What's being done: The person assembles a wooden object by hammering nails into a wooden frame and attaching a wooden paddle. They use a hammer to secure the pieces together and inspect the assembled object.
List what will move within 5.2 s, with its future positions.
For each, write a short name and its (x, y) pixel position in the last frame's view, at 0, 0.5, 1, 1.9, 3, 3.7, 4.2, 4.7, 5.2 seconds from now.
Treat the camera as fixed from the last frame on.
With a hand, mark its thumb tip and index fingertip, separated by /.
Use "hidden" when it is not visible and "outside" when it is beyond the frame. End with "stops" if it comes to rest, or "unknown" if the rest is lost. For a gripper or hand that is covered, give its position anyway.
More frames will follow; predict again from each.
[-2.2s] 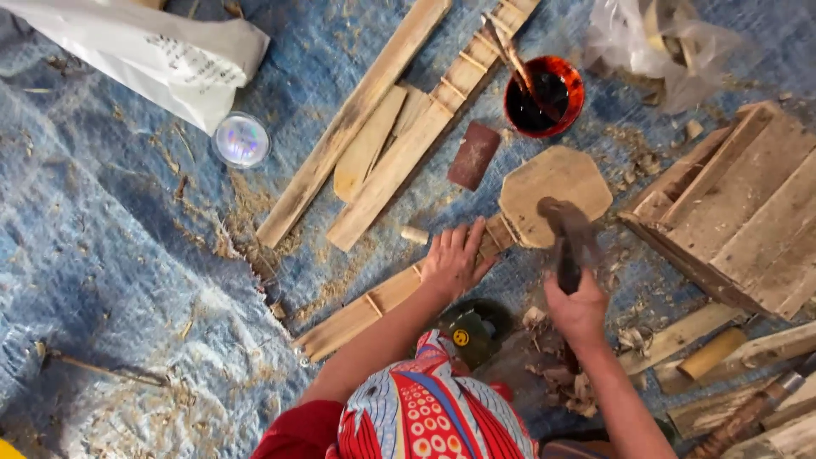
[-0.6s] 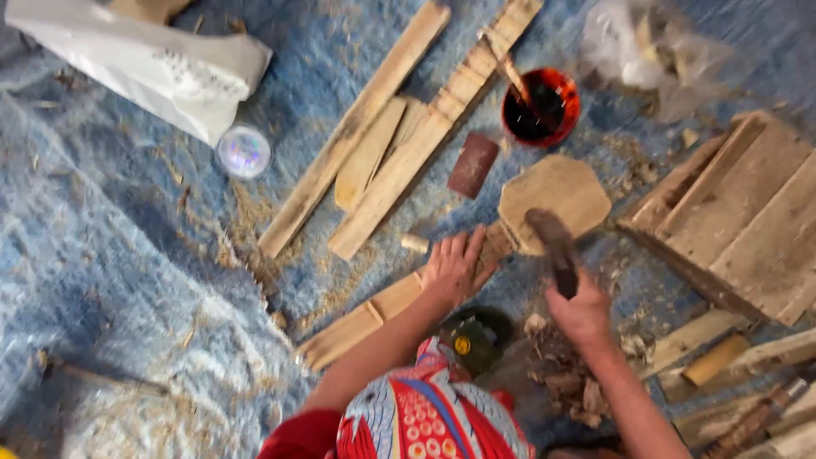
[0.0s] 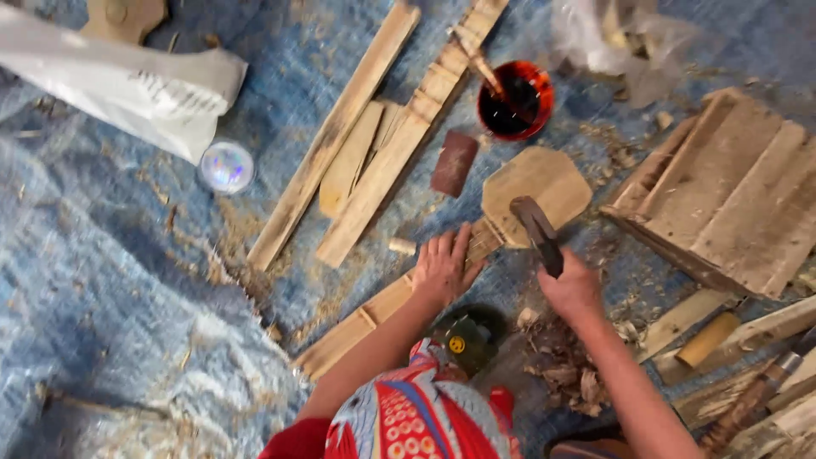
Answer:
dark metal claw hammer: (539, 235) (555, 252) (519, 237) (516, 238) (566, 269) (545, 236) (664, 313) outside outside
wooden lute with octagonal body and fretted neck: (485, 235) (486, 236) (481, 237) (477, 232) (486, 230) (486, 239) (493, 250) (491, 264) (589, 311)
left hand: (486, 263)/(468, 223) (487, 260)/(468, 221) (480, 260)/(464, 223) (479, 260)/(461, 220) (476, 273)/(451, 229) (471, 280)/(451, 237) (466, 292)/(456, 250) (467, 325)/(452, 275) (524, 335)/(554, 301)
right hand: (540, 270)/(552, 264) (547, 284)/(557, 289) (526, 276)/(538, 263) (527, 276)/(537, 261) (559, 304)/(570, 293) (540, 273)/(550, 269) unknown

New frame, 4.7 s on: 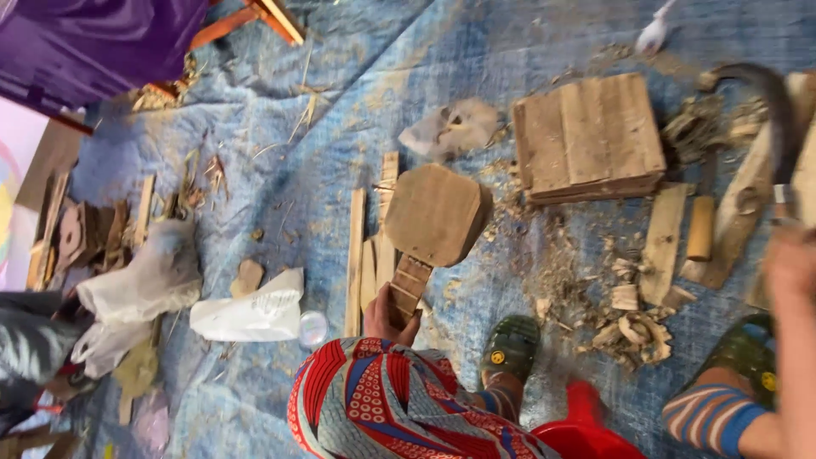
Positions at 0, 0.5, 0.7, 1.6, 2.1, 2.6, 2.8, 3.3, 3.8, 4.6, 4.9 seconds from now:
dark metal claw hammer: (676, 259) outside outside hidden hidden hidden hidden hidden hidden hidden hidden
wooden lute with octagonal body and fretted neck: (414, 268) (481, 267) (484, 261) (499, 308) (494, 298) (499, 267) (488, 268) (479, 263) (476, 256) (472, 245) (472, 254)
left hand: (418, 318)/(389, 285) (458, 308)/(440, 268) (464, 304)/(445, 263) (440, 332)/(475, 237) (491, 329)/(511, 237) (488, 294)/(498, 228) (465, 269)/(476, 213) (444, 250)/(457, 207) (476, 254)/(463, 210) (461, 197)/(464, 183) (464, 184)/(470, 169)
right hand: (781, 215)/(785, 211) (573, 196)/(579, 203) (582, 186)/(587, 191) (626, 235)/(598, 183) (586, 240)/(560, 179) (578, 220)/(565, 166) (552, 212)/(554, 159) (537, 201)/(548, 159) (534, 197)/(546, 161) (618, 132)/(557, 137) (593, 154)/(551, 152)

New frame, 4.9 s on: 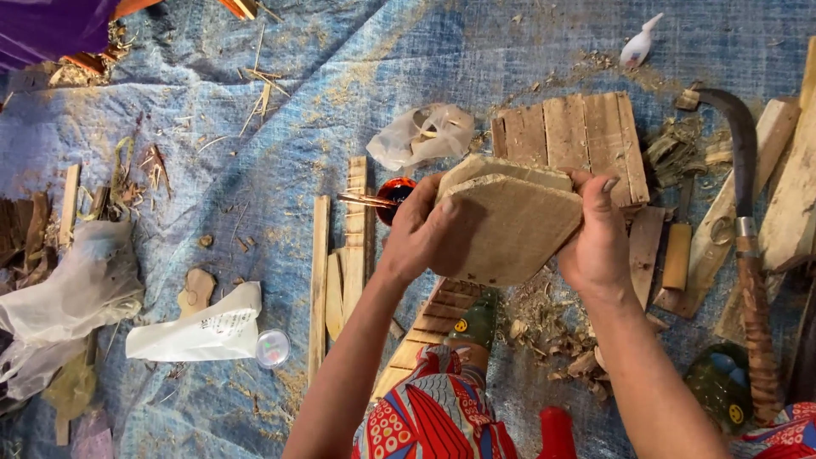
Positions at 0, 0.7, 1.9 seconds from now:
wooden lute with octagonal body and fretted neck: (467, 279) (461, 275) (500, 230)
left hand: (461, 203)/(466, 183) (448, 180)/(458, 189) (402, 330)/(399, 280)
right hand: (609, 179)/(555, 167) (603, 172)/(549, 163) (611, 166)/(596, 164)

